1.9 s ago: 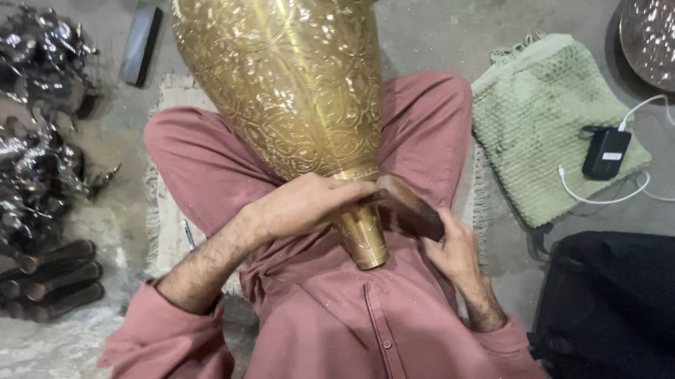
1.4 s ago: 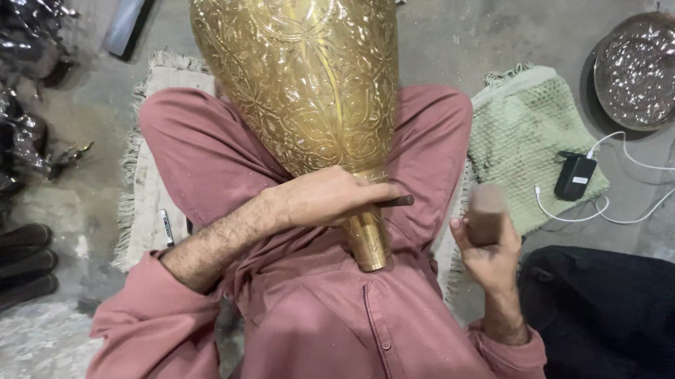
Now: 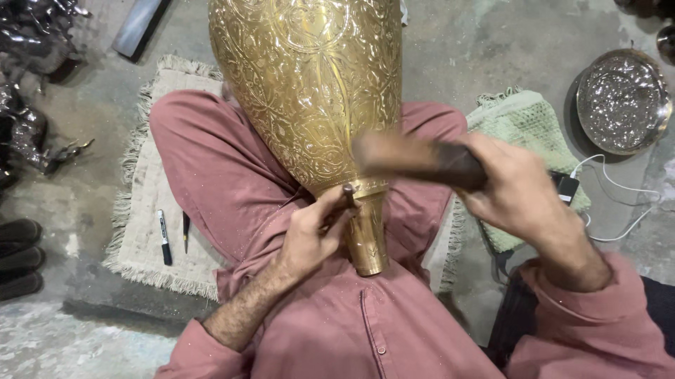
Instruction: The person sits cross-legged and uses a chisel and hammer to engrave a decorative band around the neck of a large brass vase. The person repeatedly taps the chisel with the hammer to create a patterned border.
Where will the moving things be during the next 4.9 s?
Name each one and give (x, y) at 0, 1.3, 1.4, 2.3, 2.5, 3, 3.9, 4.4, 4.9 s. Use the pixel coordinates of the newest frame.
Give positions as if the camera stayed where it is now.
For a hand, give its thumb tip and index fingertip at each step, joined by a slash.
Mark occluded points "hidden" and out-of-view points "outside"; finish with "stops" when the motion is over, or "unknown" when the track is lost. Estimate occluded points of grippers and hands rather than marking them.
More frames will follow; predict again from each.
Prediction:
wooden bar mallet: (438, 163) (439, 166) (437, 166) (413, 161) (413, 163) (423, 166) (431, 195) (465, 226) (457, 191)
small metal chisel: (349, 199) (348, 206) (348, 204) (354, 199) (352, 200) (354, 200) (367, 210) (376, 217) (330, 198)
left hand: (347, 215)/(347, 185) (353, 218)/(353, 195) (351, 219)/(352, 191) (346, 211)/(350, 181) (347, 209)/(349, 186) (353, 211)/(357, 187) (353, 223)/(378, 200) (344, 231)/(384, 215) (341, 210)/(339, 197)
right hand: (454, 181)/(458, 156) (458, 168)/(454, 154) (446, 170)/(450, 155) (421, 163)/(418, 140) (418, 163)/(415, 140) (440, 174)/(432, 144) (453, 203)/(457, 181) (451, 214)/(462, 202) (445, 211)/(457, 192)

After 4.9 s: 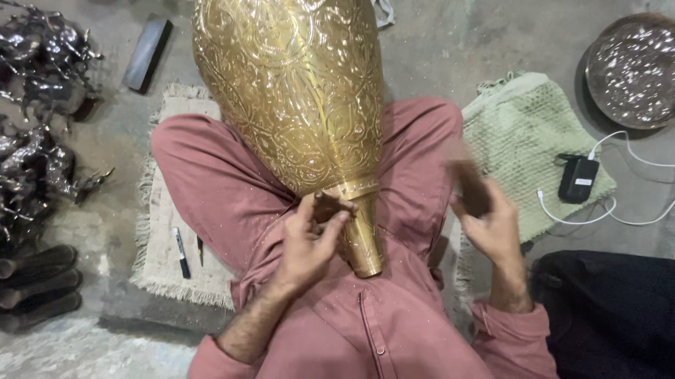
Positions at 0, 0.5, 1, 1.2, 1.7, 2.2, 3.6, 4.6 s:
wooden bar mallet: (468, 184) (414, 190) (400, 194) (388, 185) (435, 161) (425, 147) (410, 161) (418, 160)
small metal chisel: (333, 203) hidden hidden hidden (339, 213) (356, 196) (348, 200) (342, 204)
left hand: (345, 214)/(342, 201) (343, 229)/(329, 218) (329, 236)/(332, 216) (330, 225)/(338, 207) (343, 218)/(348, 198) (358, 214)/(356, 189) (348, 213)/(348, 183) (350, 215)/(342, 198)
right hand: (458, 206)/(468, 185) (420, 200)/(421, 163) (394, 185)/(390, 162) (412, 174)/(407, 155) (447, 166)/(435, 141) (432, 166)/(433, 143) (435, 166)/(422, 142) (428, 159)/(430, 152)

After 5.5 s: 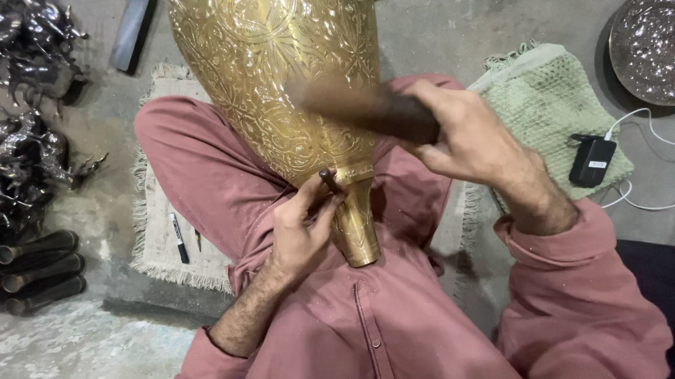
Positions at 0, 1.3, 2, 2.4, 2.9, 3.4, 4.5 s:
wooden bar mallet: (374, 108) (346, 142) (353, 165) (357, 184) (392, 194) (480, 186) (417, 142)
small metal chisel: (331, 183) (322, 193) (328, 199) (326, 196) (323, 191) (320, 187) (356, 187)
left hand: (333, 199)/(329, 175) (330, 205)/(323, 186) (337, 208)/(327, 195) (335, 211)/(331, 197) (338, 214)/(334, 199) (326, 200)/(321, 176) (356, 198)/(352, 179)
right hand: (411, 139)/(404, 113) (388, 152)/(381, 128) (387, 172)/(382, 147) (388, 185)/(388, 153) (417, 186)/(414, 160) (435, 187)/(441, 172) (455, 142)/(452, 123)

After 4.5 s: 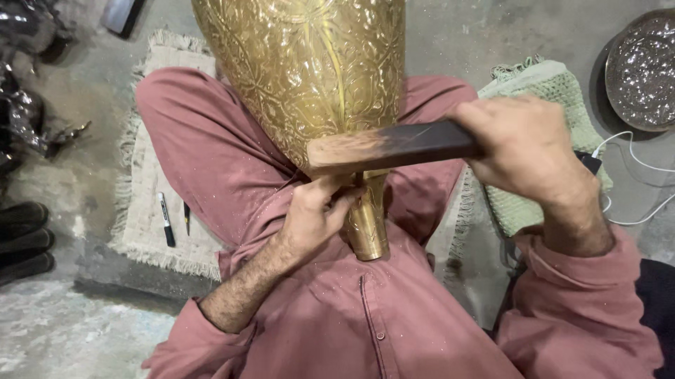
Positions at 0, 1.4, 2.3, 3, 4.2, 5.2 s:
wooden bar mallet: (422, 142) (414, 132) (434, 155) (432, 156) (464, 174) (424, 206)
small metal chisel: (358, 181) (360, 176) (361, 185) (370, 180) (385, 187) (390, 202)
left hand: (356, 192)/(354, 173) (355, 197)/(353, 169) (361, 198)/(365, 172) (366, 199)/(369, 171) (372, 206)/(387, 181) (366, 215)/(403, 198)
right hand: (459, 146)/(459, 126) (431, 151)/(426, 119) (467, 166)/(458, 140) (462, 174)/(462, 151) (465, 189)/(469, 164) (442, 231)/(452, 212)

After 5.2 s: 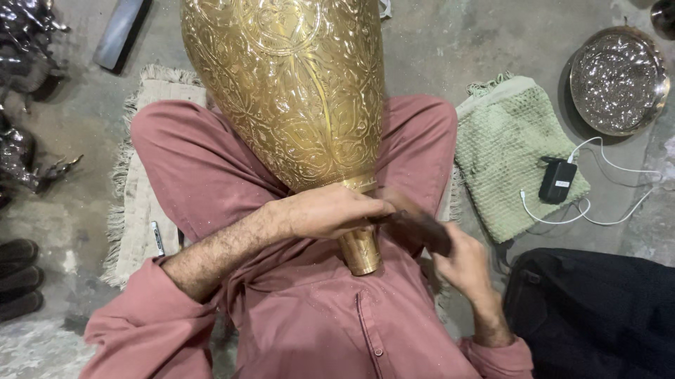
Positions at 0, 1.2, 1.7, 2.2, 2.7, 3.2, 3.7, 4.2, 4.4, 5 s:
wooden bar mallet: (416, 219) (424, 223) (440, 196) (432, 164) (374, 159) (344, 182) (345, 191) (428, 160) (432, 162) (473, 164)
small metal chisel: (382, 217) (365, 202) (362, 210) (351, 200) (333, 209) (329, 229) (333, 227) (340, 208) (353, 202) (359, 200)
left hand: (359, 231)/(394, 212) (358, 218)/(371, 192) (357, 219)/(370, 199) (348, 220)/(349, 189) (340, 224)/(335, 211) (342, 235)/(328, 226) (342, 230)/(343, 215) (349, 218)/(349, 205) (351, 218)/(351, 195) (356, 216)/(364, 192)
right hand: (435, 243)/(443, 223) (432, 247)/(441, 228) (466, 210)/(467, 179) (466, 182)/(460, 155) (420, 157)/(413, 140) (383, 169)/(381, 152) (376, 185)/(374, 164) (454, 158)/(438, 142) (457, 169)/(452, 150) (467, 196)/(464, 165)

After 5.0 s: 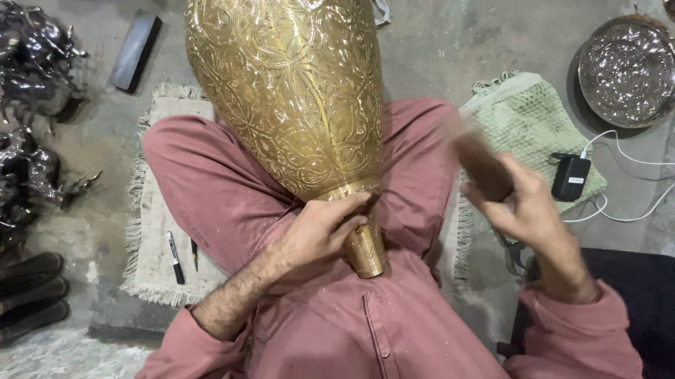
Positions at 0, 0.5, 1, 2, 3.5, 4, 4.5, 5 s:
wooden bar mallet: (480, 163) (487, 201) (427, 205) (422, 156) (403, 115) (393, 137) (415, 167) (408, 152)
small metal chisel: (366, 204) (387, 217) (337, 198) (336, 197) (348, 197) (346, 200) (339, 214) (335, 208)
left hand: (364, 221)/(371, 196) (355, 234)/(394, 208) (340, 214)/(337, 189) (343, 211)/(334, 191) (350, 216)/(339, 186) (350, 216)/(337, 189) (346, 222)/(334, 204) (344, 223)/(332, 193)
right hand: (476, 197)/(471, 165) (451, 231)/(464, 210) (426, 234)/(440, 208) (429, 156)/(422, 142) (432, 150)/(429, 134) (424, 159)/(413, 133) (428, 168)/(412, 146) (425, 161)/(415, 137)

